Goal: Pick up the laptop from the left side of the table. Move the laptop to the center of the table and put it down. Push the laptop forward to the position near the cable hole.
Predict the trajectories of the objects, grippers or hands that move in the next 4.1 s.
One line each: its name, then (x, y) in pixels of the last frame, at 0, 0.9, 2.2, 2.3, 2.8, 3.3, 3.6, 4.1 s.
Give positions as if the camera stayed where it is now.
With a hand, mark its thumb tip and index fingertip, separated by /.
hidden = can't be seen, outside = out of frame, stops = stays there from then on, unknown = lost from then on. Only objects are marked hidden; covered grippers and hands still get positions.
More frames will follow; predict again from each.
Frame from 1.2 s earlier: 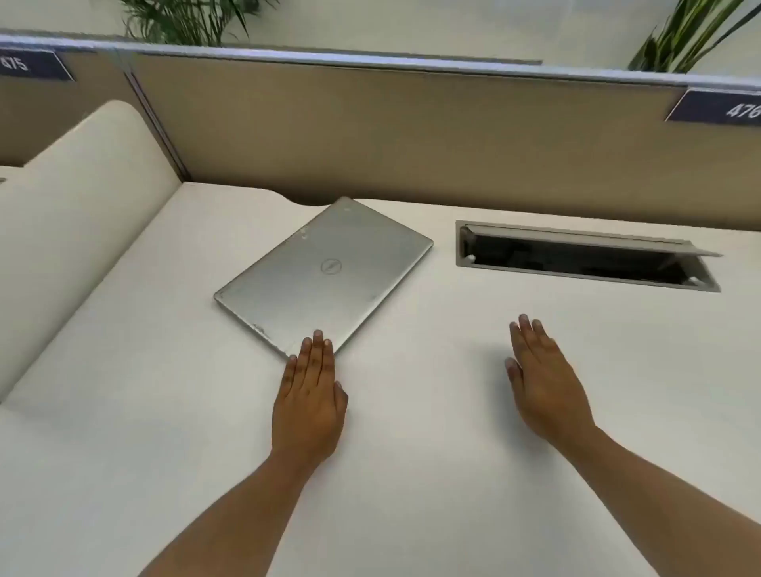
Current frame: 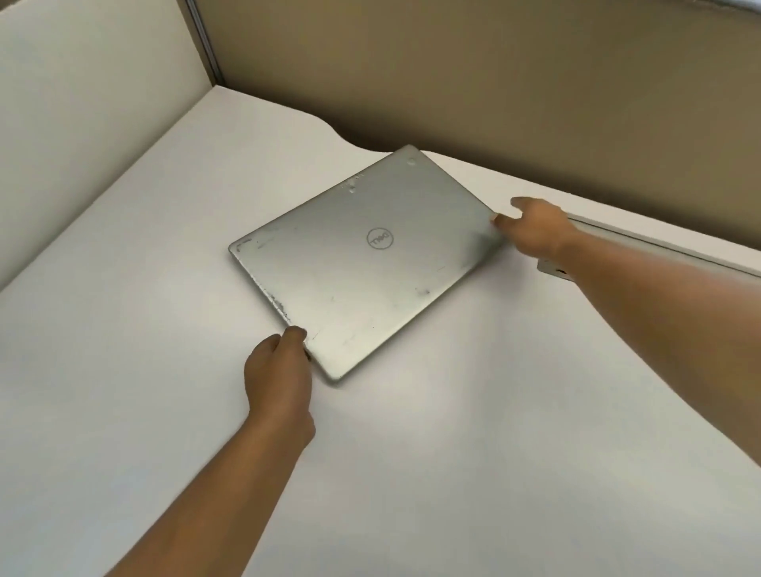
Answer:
silver Dell laptop: (372, 249) (400, 284) outside outside outside outside outside outside
left hand: (301, 333)/(298, 336) (287, 316)/(281, 328) outside outside outside/(329, 574) (372, 554)/outside (366, 527)/(332, 537) (364, 525)/(322, 490)
right hand: (492, 214)/(513, 204) (512, 229)/(517, 261) (697, 566)/outside (692, 565)/outside (672, 541)/(685, 559) (675, 547)/outside outside outside

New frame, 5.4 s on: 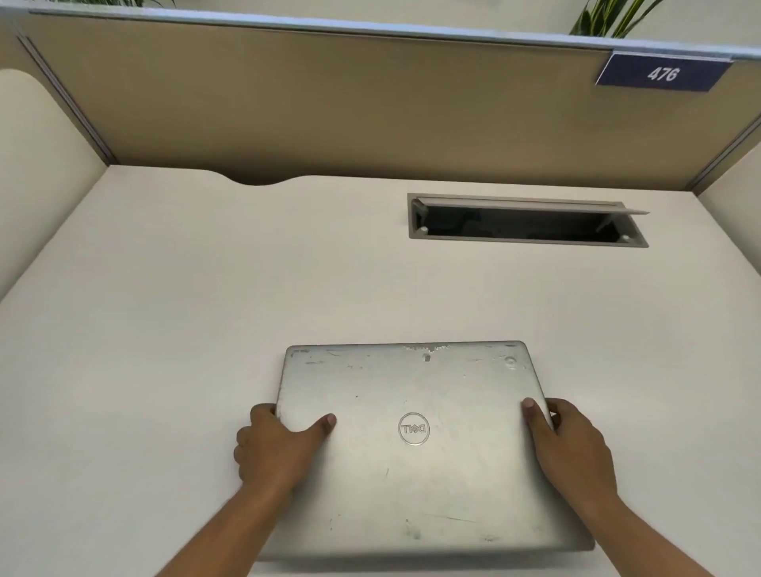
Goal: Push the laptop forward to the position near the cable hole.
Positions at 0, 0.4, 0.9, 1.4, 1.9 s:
silver Dell laptop: (414, 441) (403, 332) (402, 300) stops
left hand: (331, 414)/(276, 410) (335, 306)/(287, 306) (339, 280)/(297, 282) (348, 278)/(319, 259) (363, 281)/(351, 256)
right hand: (529, 402)/(538, 403) (500, 304)/(510, 319) (488, 275)/(503, 289) (455, 270)/(467, 252) (444, 278)/(447, 256)

